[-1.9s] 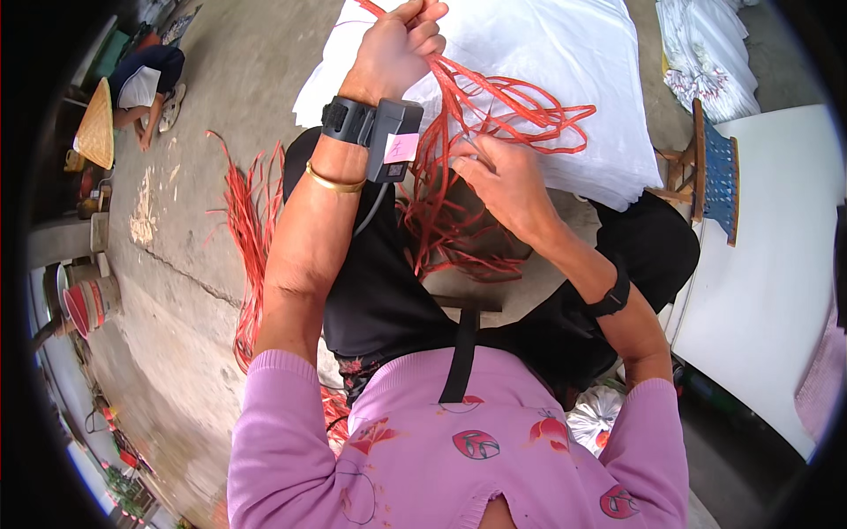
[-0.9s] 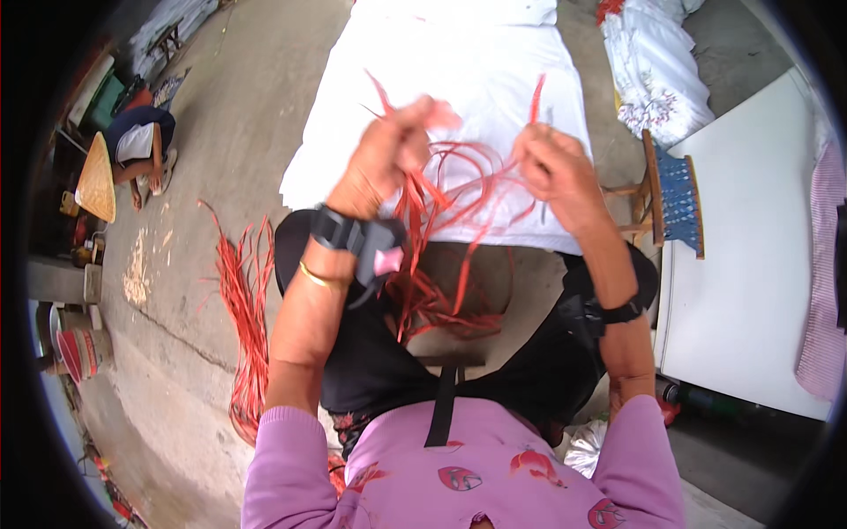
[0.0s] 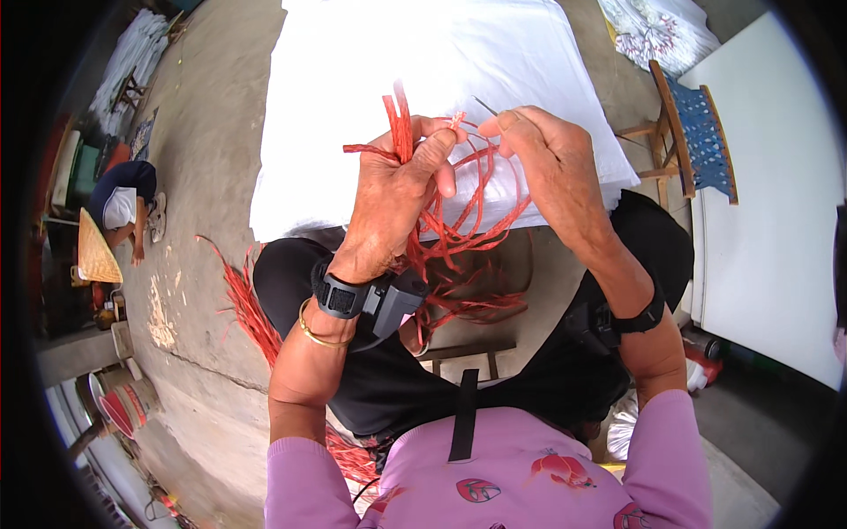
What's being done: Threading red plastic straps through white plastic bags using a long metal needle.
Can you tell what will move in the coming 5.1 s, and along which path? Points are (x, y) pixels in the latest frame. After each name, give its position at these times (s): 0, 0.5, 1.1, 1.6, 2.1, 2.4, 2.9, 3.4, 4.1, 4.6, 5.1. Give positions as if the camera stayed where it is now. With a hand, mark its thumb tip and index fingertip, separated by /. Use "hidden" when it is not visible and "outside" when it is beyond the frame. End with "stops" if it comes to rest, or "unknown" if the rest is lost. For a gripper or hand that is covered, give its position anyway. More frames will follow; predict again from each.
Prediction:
bundle of red plastic straps: (443, 231) (442, 241) (447, 241) (456, 246) (496, 266) (494, 292) (494, 279) (488, 278) (492, 278) (518, 276) (513, 259)
long metal needle: (492, 112) (479, 129) (474, 133) (515, 117) (559, 137) (577, 147) (563, 137) (570, 126) (575, 124) (550, 101) (514, 74)
single red plastic strap: (487, 165) (478, 177) (477, 184) (465, 194) (576, 185) (559, 250) (581, 194) (580, 188) (569, 189) (541, 202) (532, 208)
white plastic bag: (423, 73) (423, 73) (423, 73) (423, 73) (423, 73) (423, 73) (423, 73) (423, 73) (446, 95) (465, 53) (466, 28)
left hand: (450, 129)/(463, 140) (451, 136)/(458, 140) (456, 139)/(464, 145) (443, 125)/(458, 139) (502, 239)/(515, 227) (529, 247)/(513, 238) (531, 172)/(523, 155) (526, 156)/(514, 156) (523, 157)/(513, 158) (555, 145)/(547, 111) (483, 81)/(492, 105)
right hand: (515, 116)/(500, 133) (496, 131)/(486, 148) (486, 144)/(487, 161) (497, 117)/(467, 123) (619, 84)/(590, 100) (587, 146)/(610, 154) (578, 137)/(594, 137) (583, 126)/(597, 127) (565, 131)/(578, 127) (601, 117)/(609, 107) (547, 107)/(552, 92)

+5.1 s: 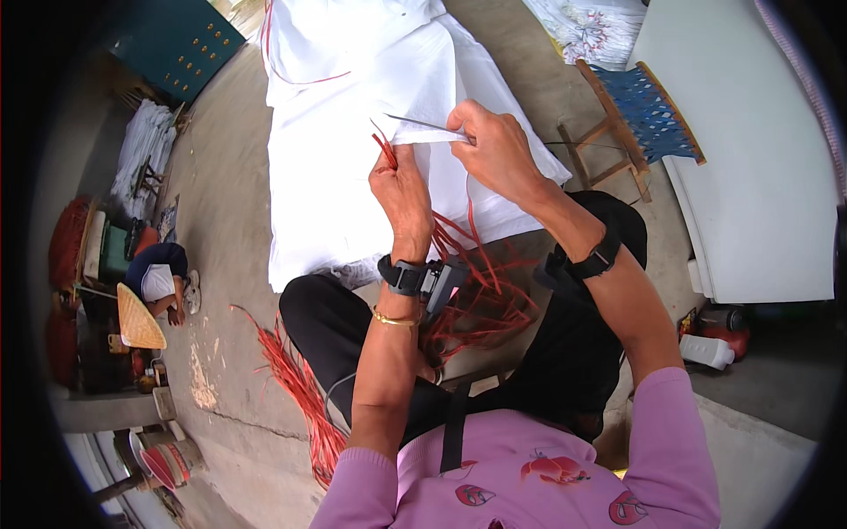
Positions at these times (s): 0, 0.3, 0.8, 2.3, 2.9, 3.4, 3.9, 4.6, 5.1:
bundle of red plastic straps: (470, 271) (458, 266) (459, 270) (456, 300) (436, 303) (428, 307) (427, 303) (417, 302) (412, 304)
long metal needle: (426, 124) (408, 148) (416, 140) (438, 170) (403, 172) (374, 167) (394, 189) (364, 177) (365, 165)
single red plastic strap: (472, 225) (444, 208) (471, 205) (478, 215) (440, 215) (420, 222) (418, 227) (407, 219) (424, 227)
white plastic bag: (390, 99) (378, 113) (372, 131) (377, 150) (365, 153) (351, 160) (354, 145) (342, 148) (340, 149)
left hand: (405, 138)/(421, 153) (389, 147)/(398, 170) (398, 170)/(389, 190) (390, 187)/(386, 176) (354, 211)/(349, 204) (346, 221)/(332, 207) (369, 179)/(366, 181) (354, 204)/(348, 195) (353, 208)/(344, 199)
right hand: (460, 140)/(460, 127) (435, 159)/(430, 149) (440, 140)/(473, 152) (445, 166)/(494, 163) (414, 166)/(458, 173) (388, 166)/(415, 181) (384, 203)/(418, 176) (374, 169)/(408, 186) (398, 153)/(427, 181)

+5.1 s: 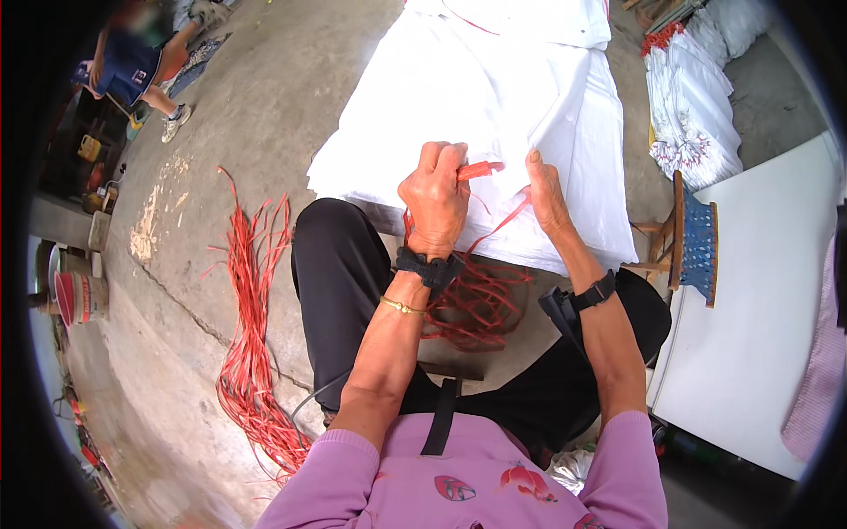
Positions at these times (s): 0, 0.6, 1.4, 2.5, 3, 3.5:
bundle of red plastic straps: (463, 288) (455, 290) (458, 298) (459, 292) (472, 300) (465, 271)
long metal needle: (492, 132) (504, 120) (478, 138) (460, 154) (458, 163) (479, 124)
single red plastic strap: (503, 222) (502, 207) (489, 207) (483, 213) (487, 221) (500, 204)
white plastic bag: (476, 99) (484, 102) (477, 100) (488, 103) (489, 107) (501, 101)
left hand: (459, 162)/(464, 151) (404, 139)/(398, 128) (415, 179)/(415, 163) (398, 158)/(396, 147) (429, 155)/(440, 134) (417, 149)/(433, 146)
right hand: (534, 148)/(527, 184) (524, 135)/(510, 134) (499, 147)/(511, 164) (483, 153)/(512, 166) (471, 164)/(503, 175) (499, 135)/(494, 151)

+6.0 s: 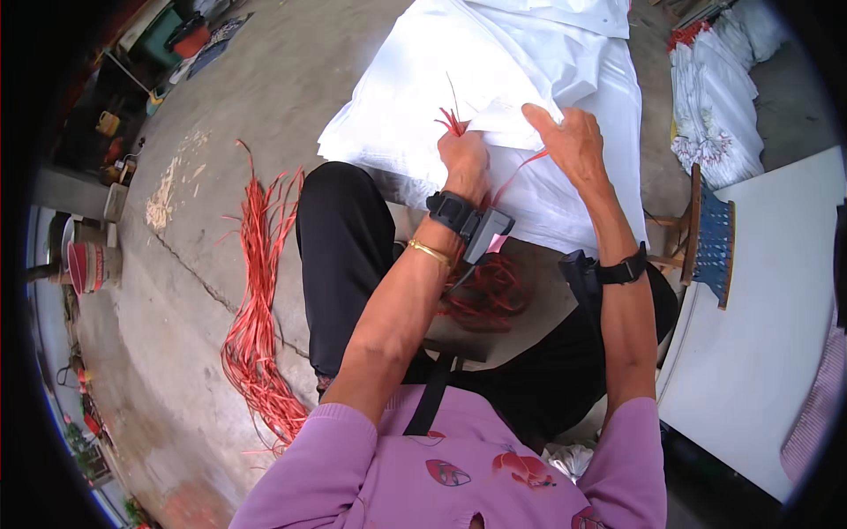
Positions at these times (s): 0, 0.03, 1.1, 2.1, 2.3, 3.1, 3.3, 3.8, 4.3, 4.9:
bundle of red plastic straps: (483, 280) (487, 279) (472, 269) (476, 227) (480, 228) (449, 220) (476, 214) (494, 121) (484, 208) (484, 187)
long metal needle: hidden hidden hidden hidden hidden hidden hidden (649, 360) (581, 145) (507, 191)
single red plastic strap: (519, 169) (523, 168) (556, 201) (506, 155) (498, 160) (474, 259) (564, 250) (521, 50) stops
white plastic bag: (476, 79) (480, 78) (481, 63) (499, 54) (508, 50) (464, 52) (504, 39) outside outside hidden
left hand: (480, 134)/(485, 125) (480, 134)/(485, 124) (542, 114)/(538, 106) (506, 92)/(508, 104) (511, 83)/(514, 93) (438, 77)/(437, 78) (472, 80)/(468, 89) outside (513, 90)/(533, 107) (483, 79)/(504, 91)
right hand: (529, 109)/(556, 131) (531, 111)/(558, 133) (570, 103)/(557, 108) (534, 126)/(525, 123) (534, 128)/(523, 128) (476, 367)/(482, 382) (625, 431)/(616, 433) (645, 369)/(631, 381) (561, 159)/(556, 169) (495, 200)/(508, 216)

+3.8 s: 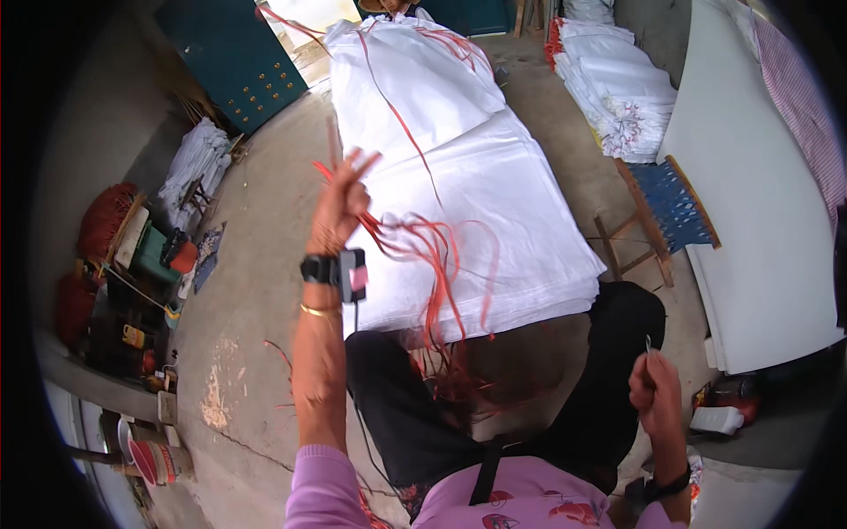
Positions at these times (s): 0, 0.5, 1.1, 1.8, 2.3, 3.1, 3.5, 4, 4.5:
bundle of red plastic straps: (423, 258) (452, 322) (446, 307) (462, 323) (453, 333) (498, 252) (497, 236) (494, 244) (504, 240)
long metal needle: (648, 346) (479, 242) (462, 301) (485, 270) (502, 241) (535, 236) (527, 236) (527, 236) hidden
single red plastic strap: hidden hidden hidden (475, 289) (456, 297) hidden hidden hidden hidden
left hand: (347, 156)/(364, 151) (422, 229)/(443, 231) (401, 231)/(419, 231) (455, 255)/(468, 259) (468, 264)/(484, 282) (519, 272)/(518, 272) (522, 264)/(519, 267) (522, 268)/(518, 273) (520, 253)/(516, 256)
right hand: (650, 355)/(644, 373) (471, 261)/(476, 268) (457, 313)/(474, 318) (476, 286)/(478, 297) (491, 256)/(494, 269) (523, 247)/(519, 253) (514, 248)/(518, 257) (528, 244)/(526, 251) (536, 251)/(528, 247)

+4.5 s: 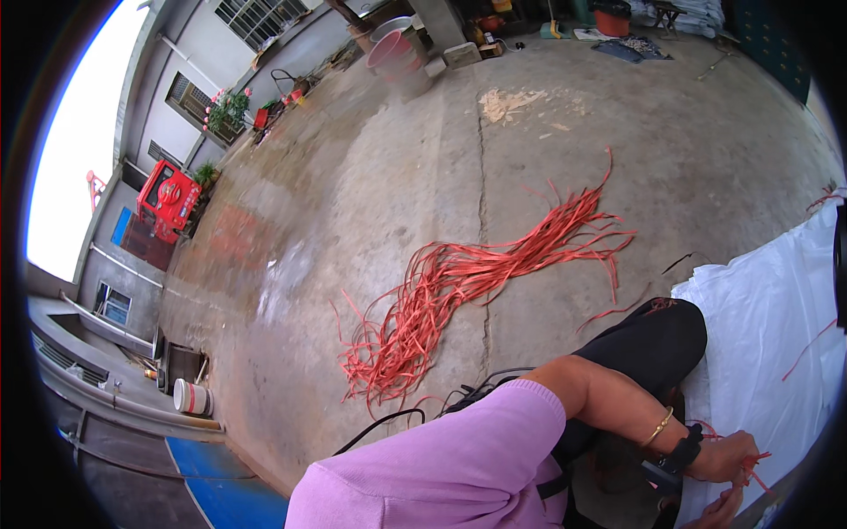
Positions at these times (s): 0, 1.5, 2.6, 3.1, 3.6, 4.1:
bundle of red plastic straps: (749, 462) (699, 448) (691, 457) (682, 459) (664, 455) (655, 455)
long metal needle: hidden (739, 480) (728, 470) (742, 488) (715, 487) (725, 485)
single red plastic strap: hidden (719, 446) (713, 457) (715, 472) (659, 521) (666, 500)
left hand: (735, 477)/(734, 474) (742, 448)/(738, 451) (736, 463)/(735, 462) (741, 449)/(738, 453) (724, 451)/(729, 447) (718, 452)/(724, 444)
right hand: (732, 493)/(736, 484) (733, 489)/(727, 489) (725, 475)/(720, 480) (752, 492)/(746, 473) (716, 502)/(710, 514) (725, 497)/(718, 510)

